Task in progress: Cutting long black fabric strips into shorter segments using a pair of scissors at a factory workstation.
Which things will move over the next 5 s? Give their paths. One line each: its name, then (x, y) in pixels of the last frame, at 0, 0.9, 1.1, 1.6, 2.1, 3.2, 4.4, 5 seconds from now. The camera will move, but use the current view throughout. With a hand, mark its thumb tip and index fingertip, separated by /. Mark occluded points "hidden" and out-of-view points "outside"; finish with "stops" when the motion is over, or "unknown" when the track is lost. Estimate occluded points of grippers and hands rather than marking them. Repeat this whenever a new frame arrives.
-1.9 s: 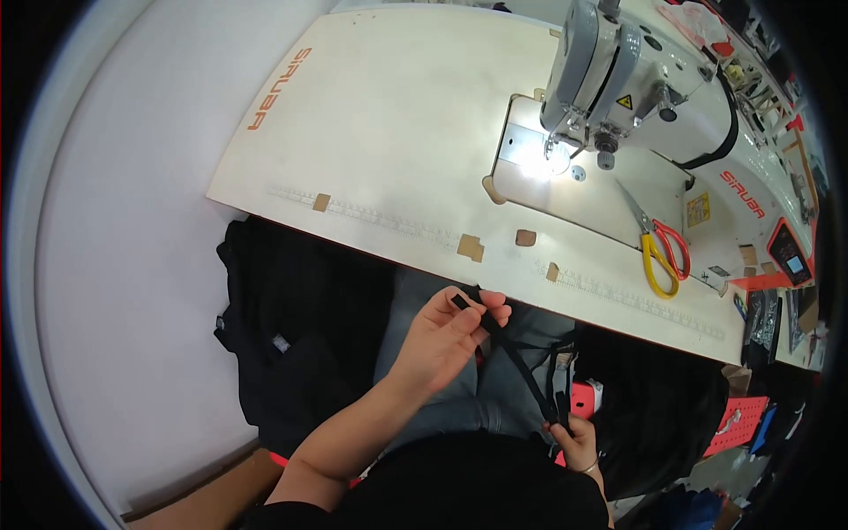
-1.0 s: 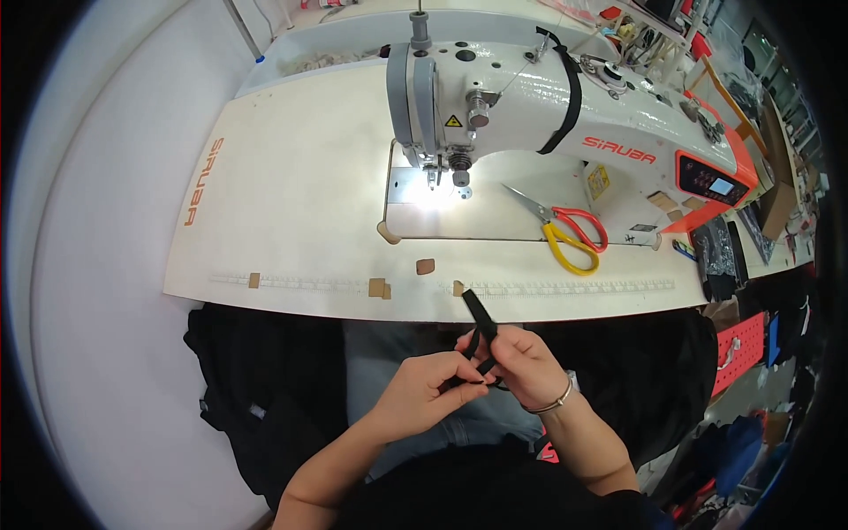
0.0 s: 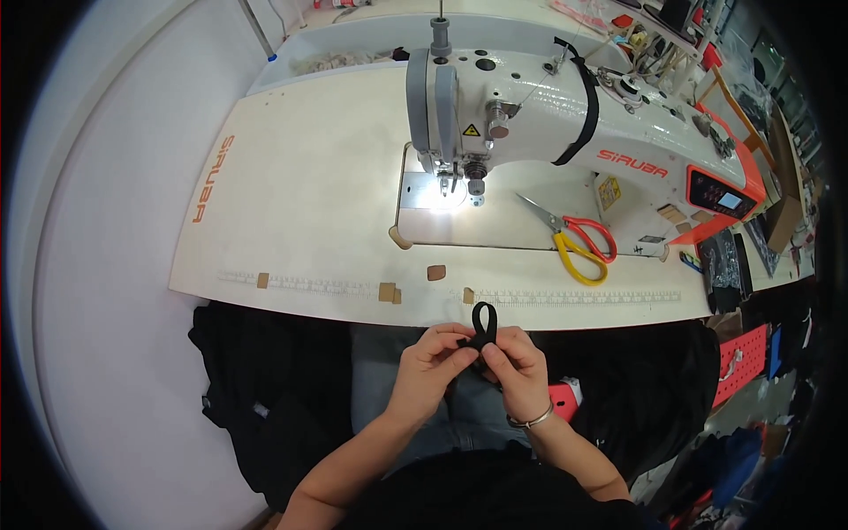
bundle of black fabric strips: (484, 339) (467, 362) (456, 359) (465, 357) (454, 349) (461, 349) (467, 352) (467, 337)
red and yellow handled scissors: (567, 235) (572, 238) (548, 310) (507, 383) (506, 401) (501, 393) (573, 251) (571, 242)
left hand: (468, 355)/(471, 340) (435, 345)/(439, 337) (420, 344)/(422, 336) (437, 351)/(436, 346) (434, 335)/(435, 328) (448, 339)/(443, 336) (445, 335)/(444, 331) (458, 340)/(460, 330)
right hand: (485, 350)/(481, 337) (598, 257)/(603, 251) (554, 360)/(550, 340) (555, 408)/(489, 414) (534, 419)/(491, 431) (493, 434)/(493, 413) (578, 278)/(594, 255) (475, 339)/(474, 325)

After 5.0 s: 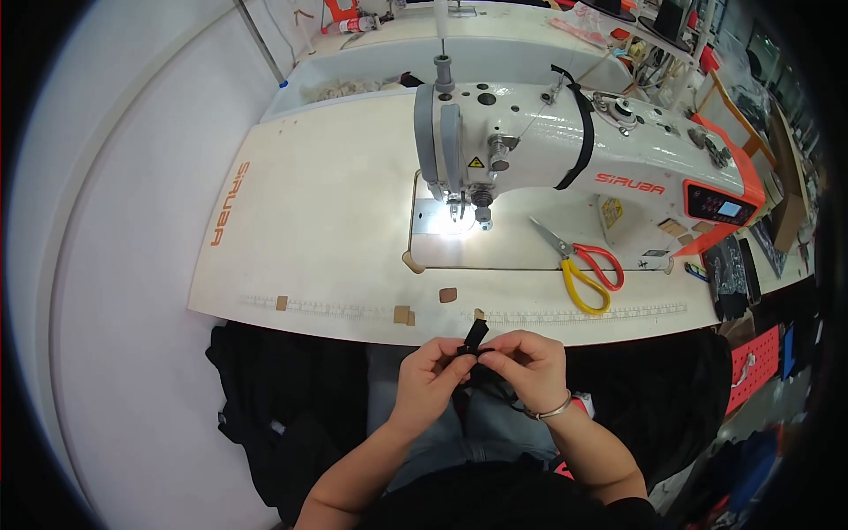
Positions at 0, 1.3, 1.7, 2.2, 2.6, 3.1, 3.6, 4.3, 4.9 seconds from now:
bundle of black fabric strips: (477, 355) (489, 365) (499, 359) (468, 362) (464, 357) (474, 359) (484, 361) (489, 357) (532, 333)
left hand: (468, 358)/(470, 349) (476, 366)/(482, 355) (426, 370)/(429, 360) (461, 373)/(462, 357) (464, 363)/(467, 355) (470, 364)/(470, 352) (471, 363)/(471, 354) (485, 363)/(478, 352) (516, 344)/(523, 355)
right hand: (484, 356)/(483, 344) (495, 353)/(498, 340) (535, 323)/(540, 317) (480, 366)/(482, 356) (482, 363)/(479, 351) (489, 358)/(486, 346) (500, 350)/(496, 341) (495, 362)/(494, 349) (545, 321)/(542, 313)

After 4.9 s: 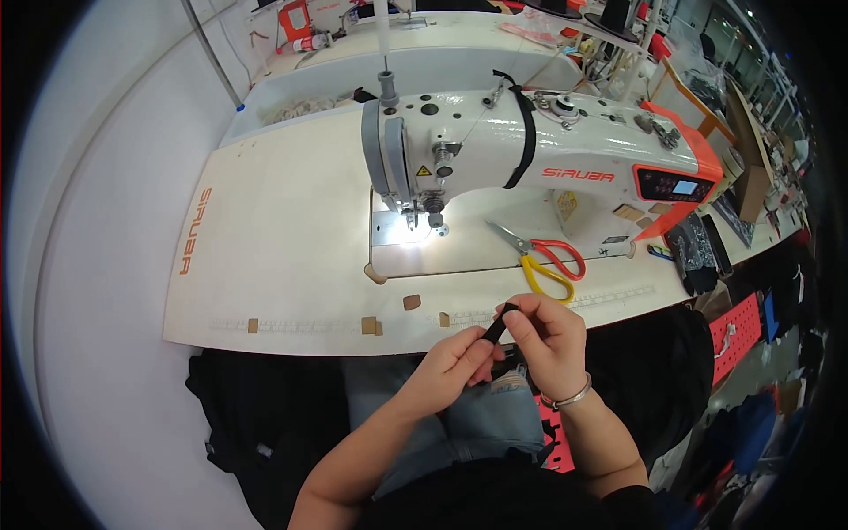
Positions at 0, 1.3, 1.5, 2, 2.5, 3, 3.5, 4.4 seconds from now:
bundle of black fabric strips: (498, 331) (442, 269) (482, 299) (483, 125) (394, 368) (394, 353) (420, 413) (474, 382)
left hand: (484, 344)/(492, 354) (82, 257)/(89, 260) (163, 272)/(169, 287) unknown
right hand: (509, 319)/(506, 312) (723, 249)/(721, 238) (734, 278)/(733, 269) (740, 390)/(740, 386) (694, 256)/(687, 247) (700, 294)/(695, 290) (492, 379)/(483, 367) (477, 382)/(476, 374)

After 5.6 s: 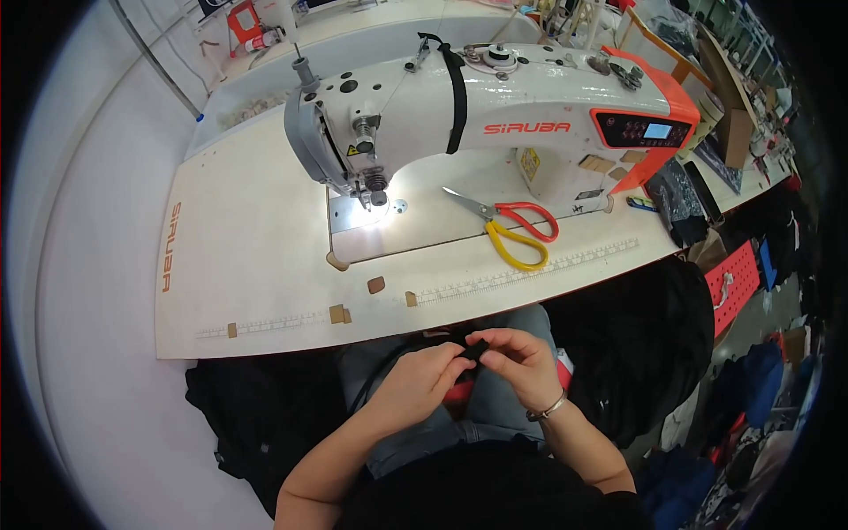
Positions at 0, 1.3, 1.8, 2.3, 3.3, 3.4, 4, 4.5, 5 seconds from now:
bundle of black fabric strips: (472, 354) (470, 357) (466, 351) (469, 340) (438, 320) (437, 320) (489, 384) (516, 417) (538, 422)
left hand: (466, 365)/(459, 366) (471, 350)/(484, 358) (458, 367)/(473, 368) (461, 355)/(471, 358) (418, 332)/(414, 328) (418, 331)/(414, 327) (453, 344)/(444, 336) (656, 427)/(679, 417) (700, 481)/(695, 485)
right hand: (485, 358)/(477, 336) (488, 345)/(485, 334) (507, 322)/(507, 313) (505, 312)/(506, 306) (482, 302)/(482, 299) (483, 303)/(482, 300) (513, 321)/(511, 318) (567, 423)/(564, 422) (572, 432)/(567, 430)

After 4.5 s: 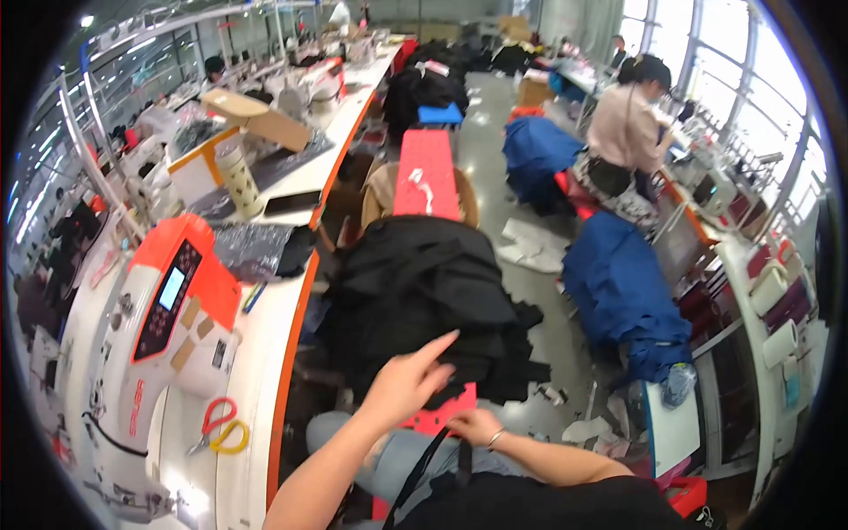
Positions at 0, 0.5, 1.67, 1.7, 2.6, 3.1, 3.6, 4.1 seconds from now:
bundle of black fabric strips: (417, 470) (428, 454) hidden hidden hidden hidden hidden hidden
left hand: (442, 375)/(449, 339) (567, 287)/(572, 290) (597, 244)/(600, 252) (597, 243)/(601, 251) (588, 249)/(592, 259) (458, 363)/(460, 363) (394, 410)/(404, 418) (378, 451)/(386, 457)
right hand: (444, 425)/(447, 423) (456, 421)/(457, 421) (465, 408)/(462, 410) (465, 407)/(463, 409) (462, 402)/(459, 404) (443, 396)/(439, 394) (397, 414)/(395, 411) (374, 444)/(376, 437)

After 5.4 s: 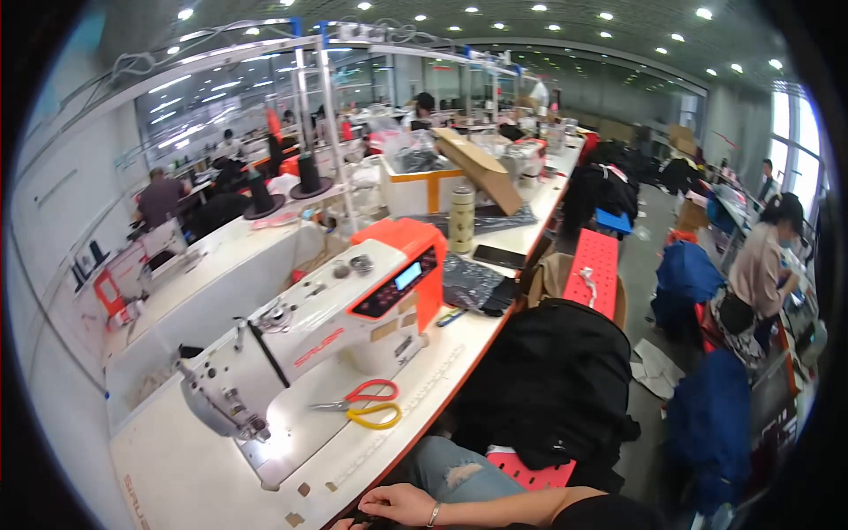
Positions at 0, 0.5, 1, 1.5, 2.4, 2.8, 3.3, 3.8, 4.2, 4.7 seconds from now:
bundle of black fabric strips: (364, 517) (363, 521) hidden hidden (339, 497) (354, 499) (356, 491) (354, 490) (353, 495) (351, 515)
left hand: (359, 527)/(359, 523) (357, 528)/(351, 521) (348, 507)/(344, 504) (324, 520)/(323, 520) (334, 505)/(330, 504) (349, 505)/(343, 505) (354, 500)/(347, 497) (349, 499)/(343, 497) (349, 505)/(342, 502) (348, 522)/(347, 525)
right hand: (363, 509)/(367, 507) (367, 507)/(363, 503) (370, 488)/(372, 482) (345, 500)/(348, 494) (360, 477)/(359, 474) (386, 473)/(383, 468) (381, 488)/(359, 468) (380, 480)/(368, 465) (382, 484)/(373, 470) (391, 403)/(375, 389)

